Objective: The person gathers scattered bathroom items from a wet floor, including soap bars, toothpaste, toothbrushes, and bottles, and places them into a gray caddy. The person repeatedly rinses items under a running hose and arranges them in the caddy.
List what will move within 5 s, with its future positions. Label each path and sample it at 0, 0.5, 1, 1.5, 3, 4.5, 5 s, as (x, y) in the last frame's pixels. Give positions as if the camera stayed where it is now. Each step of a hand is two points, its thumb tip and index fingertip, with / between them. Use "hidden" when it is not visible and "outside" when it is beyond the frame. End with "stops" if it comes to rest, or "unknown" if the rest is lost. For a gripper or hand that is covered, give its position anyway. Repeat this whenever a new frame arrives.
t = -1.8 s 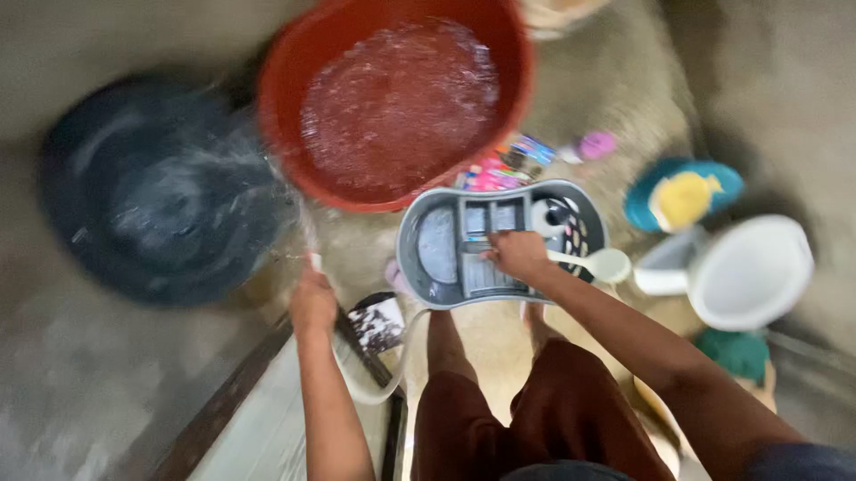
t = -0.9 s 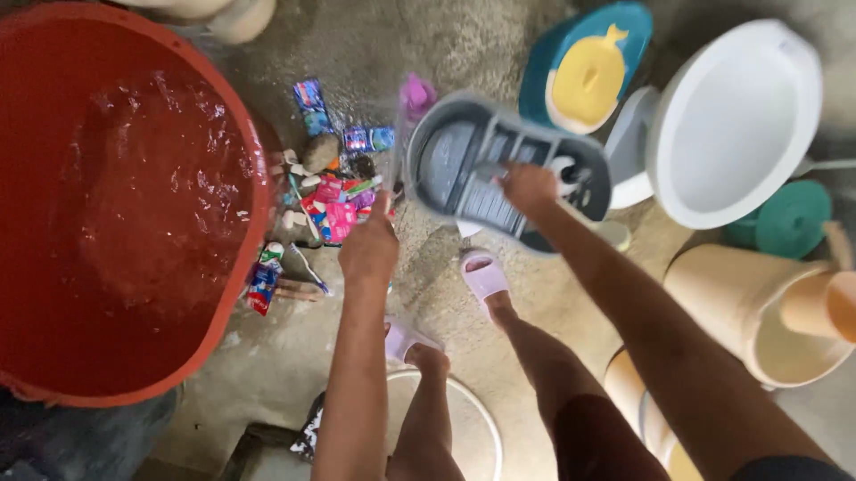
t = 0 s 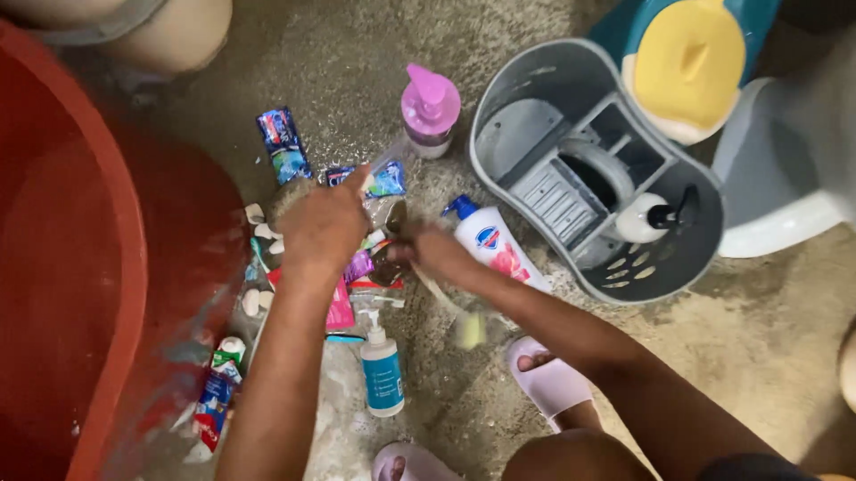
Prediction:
white water hose: (364, 182) (266, 222) (249, 179) (249, 179) (249, 179) (270, 170) (291, 210)
cream long-handled scrub brush: (449, 305) (415, 309) (432, 285) (331, 195) (296, 197) (292, 268) (292, 268)
pink pump bottle: (429, 114) (395, 129) (375, 163) (375, 156) (353, 172) (372, 165) (380, 164)
left hand: (353, 198)/(363, 167) (340, 185)/(336, 176) (423, 286)/(424, 274) (355, 213)/(345, 170) (352, 218)/(323, 170) (296, 186)/(259, 154) (285, 238)/(314, 189)
right hand: (390, 255)/(395, 243) (404, 123)/(410, 83) (381, 198)/(368, 136) (368, 192)/(377, 120) (349, 224)/(378, 150) (387, 207)/(372, 127) (367, 161)/(384, 138)

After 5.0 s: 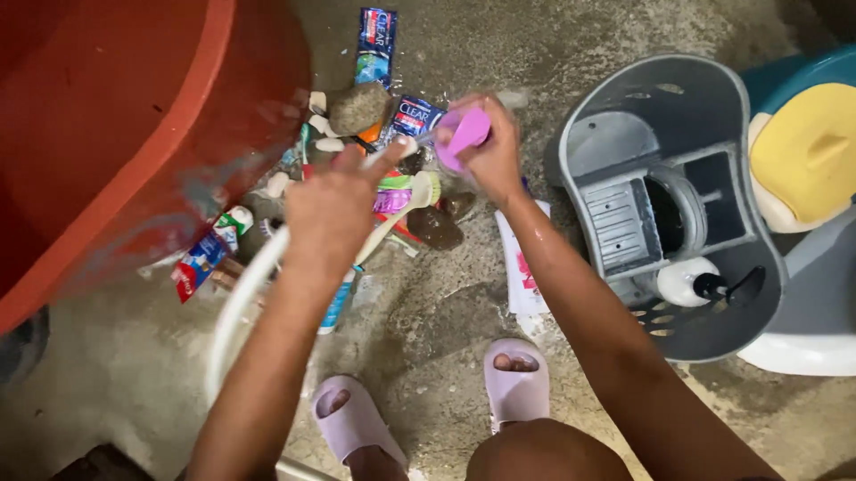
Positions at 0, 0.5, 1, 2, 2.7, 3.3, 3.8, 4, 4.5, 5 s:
white water hose: (388, 154) (401, 187) (401, 166) (274, 193) stops
cream long-handled scrub brush: (401, 211) (401, 211) (401, 211) (448, 237) (426, 231) (409, 193) (419, 250) (399, 178) (429, 235) (425, 235)
pink pump bottle: (460, 140) (467, 124) (488, 152) (480, 153) (506, 157) (484, 165) (463, 181) (468, 181) (477, 195) (495, 164)
left hand: (348, 186)/(395, 143) (379, 224)/(408, 177) (376, 207)/(402, 162) (437, 228)/(448, 217) (430, 243)/(457, 206) (411, 209)/(434, 169) (415, 255)/(445, 221) (403, 196)/(416, 157) (435, 245)/(453, 206) (422, 244)/(458, 215)
right hand: (440, 134)/(464, 117) (447, 151)/(488, 103) (529, 151)/(479, 154) (496, 134)/(464, 158) (550, 132)/(480, 144) (514, 145)/(451, 172) (472, 159)/(457, 155) (474, 163)/(462, 156) (515, 166)/(465, 178) (529, 148)/(473, 149)

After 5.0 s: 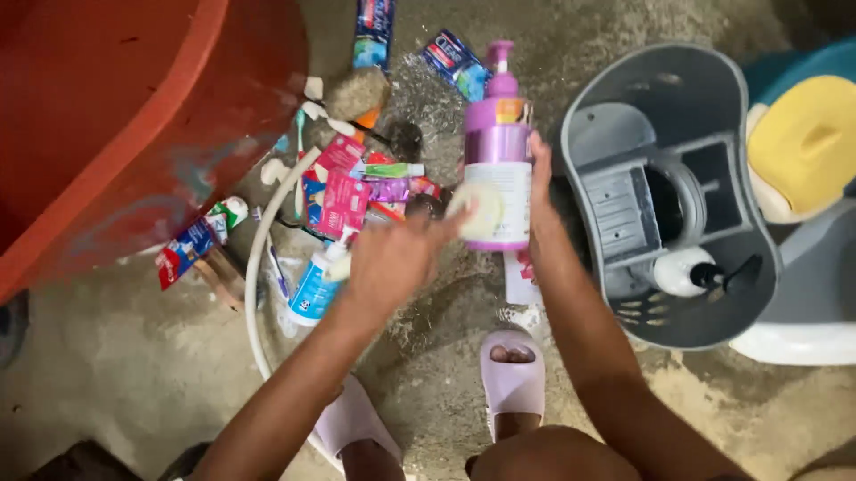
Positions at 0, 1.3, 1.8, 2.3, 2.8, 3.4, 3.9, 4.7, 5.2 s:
white water hose: (297, 171) (341, 161) (432, 190) (446, 203) (438, 218) (437, 247) (433, 256) (473, 289) (473, 289)
cream long-handled scrub brush: (448, 224) (408, 215) stops
pink pump bottle: (498, 166) (492, 178) (466, 162) (449, 189) (601, 107) (622, 154) stops
white bottle with blue pump: (522, 270) (522, 270) (522, 270) (522, 270) (522, 270) (485, 247) (576, 275) (634, 297) (598, 342)
left hand: (432, 240)/(469, 211) (328, 191)/(327, 157) (399, 227)/(441, 187) (409, 231)/(443, 194) (403, 236)/(435, 205) (410, 260)/(438, 239) (419, 271)/(443, 234) (584, 270)/(585, 232) (546, 314)/(552, 251)
right hand: (536, 149)/(479, 149) (530, 143)/(472, 164) (453, 151)/(504, 116) (429, 180)/(449, 140) (622, 73)/(657, 69) (437, 240)/(484, 183) (482, 254)/(561, 206) (558, 288)/(623, 253) (501, 322)/(508, 241)

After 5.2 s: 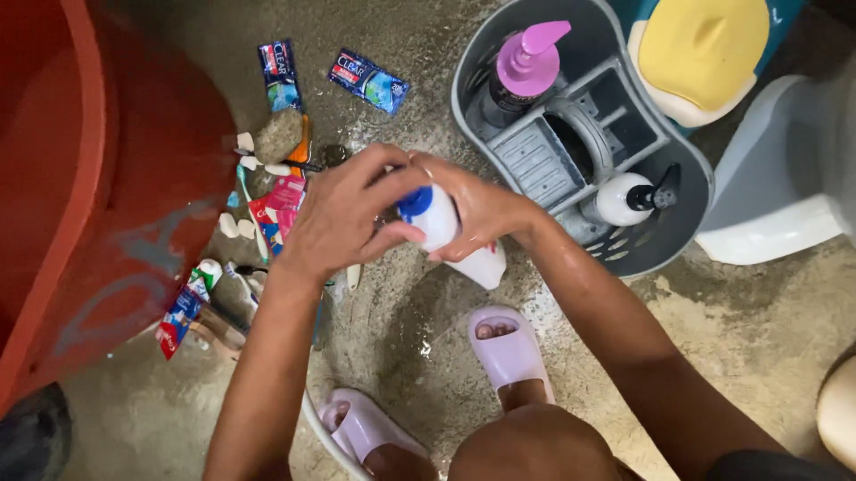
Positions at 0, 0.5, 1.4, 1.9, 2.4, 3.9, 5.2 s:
white water hose: (314, 422) (317, 253) (356, 194) (382, 202) (370, 200) (302, 248) (386, 211)
white bottle with blue pump: (445, 230) (425, 213) (426, 174) (430, 147) (486, 142) (629, 248) (629, 248)
blue-label bottle with white pump: (278, 312) (278, 312) (278, 312) (278, 312) (278, 312) (278, 312) (442, 129)
left hand: (423, 227)/(419, 171) (411, 170)/(387, 163) (367, 171)/(333, 123) (369, 232)/(378, 186) (361, 223)/(362, 183) (293, 261)/(307, 233) (372, 245)/(394, 206)
right hand: (433, 258)/(396, 179) (404, 243)/(411, 184) (403, 207)/(425, 138) (412, 154)/(437, 123) (461, 172)/(507, 127) (315, 201)/(315, 188) (450, 127)/(448, 79)

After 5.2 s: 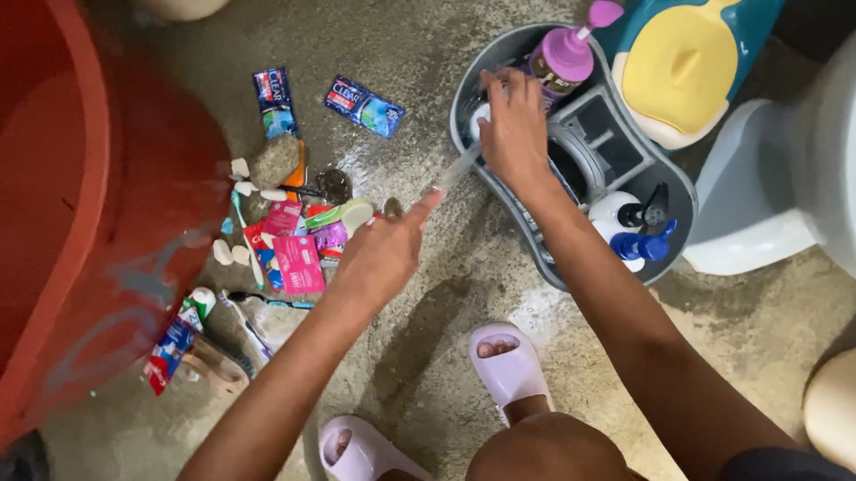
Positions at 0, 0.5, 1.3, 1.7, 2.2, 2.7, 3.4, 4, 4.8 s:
gray plastic caddy: (575, 155) (569, 156) hidden hidden hidden outside hidden hidden hidden
white water hose: (428, 198) (467, 210) outside outside outside outside outside outside outside
blue-label bottle with white pump: (481, 123) (486, 134) hidden hidden hidden outside outside outside hidden
white bottle with black pump: (619, 214) (619, 214) hidden hidden hidden outside hidden hidden hidden
left hand: (413, 229)/(434, 194) (443, 260)/(464, 205) outside outside outside outside outside outside outside
right hand: (487, 122)/(490, 76) (542, 138)/(574, 136) unknown

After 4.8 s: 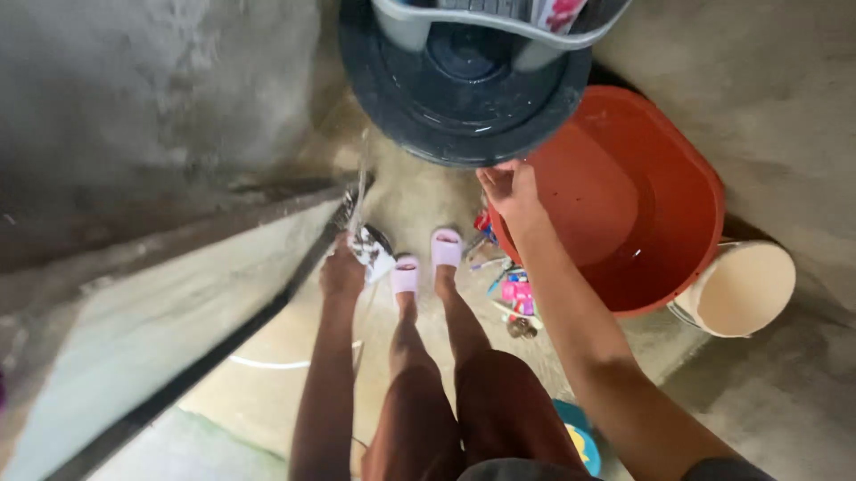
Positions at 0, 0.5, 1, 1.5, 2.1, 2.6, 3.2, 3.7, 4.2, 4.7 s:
white water hose: (345, 243) (351, 345) (400, 399) (476, 422) (543, 435) (528, 390) (551, 392) (581, 428) (528, 452) (303, 439)
dark brown stone: (518, 327) (518, 327) (518, 327) (518, 327) (518, 327) (518, 327) (567, 385) (587, 402) (559, 421) (338, 447)
left hand: (361, 258)/(346, 233) (357, 354)/(355, 338) (414, 349)/(416, 339) (505, 383)/(506, 374) (542, 445)/(555, 435) (521, 396)/(532, 385) (546, 397)/(554, 391) (576, 440)/(583, 422) (532, 475)/(529, 439) (313, 459)/(294, 424)
right hand: (501, 167)/(499, 155) (484, 281)/(476, 271) (399, 397)/(389, 420) (482, 432)/(461, 446) (538, 400)/(530, 399) (536, 368)/(547, 373) (553, 381)/(551, 371) (568, 402)/(558, 381) (530, 422)/(548, 378) (342, 453)/(323, 393)

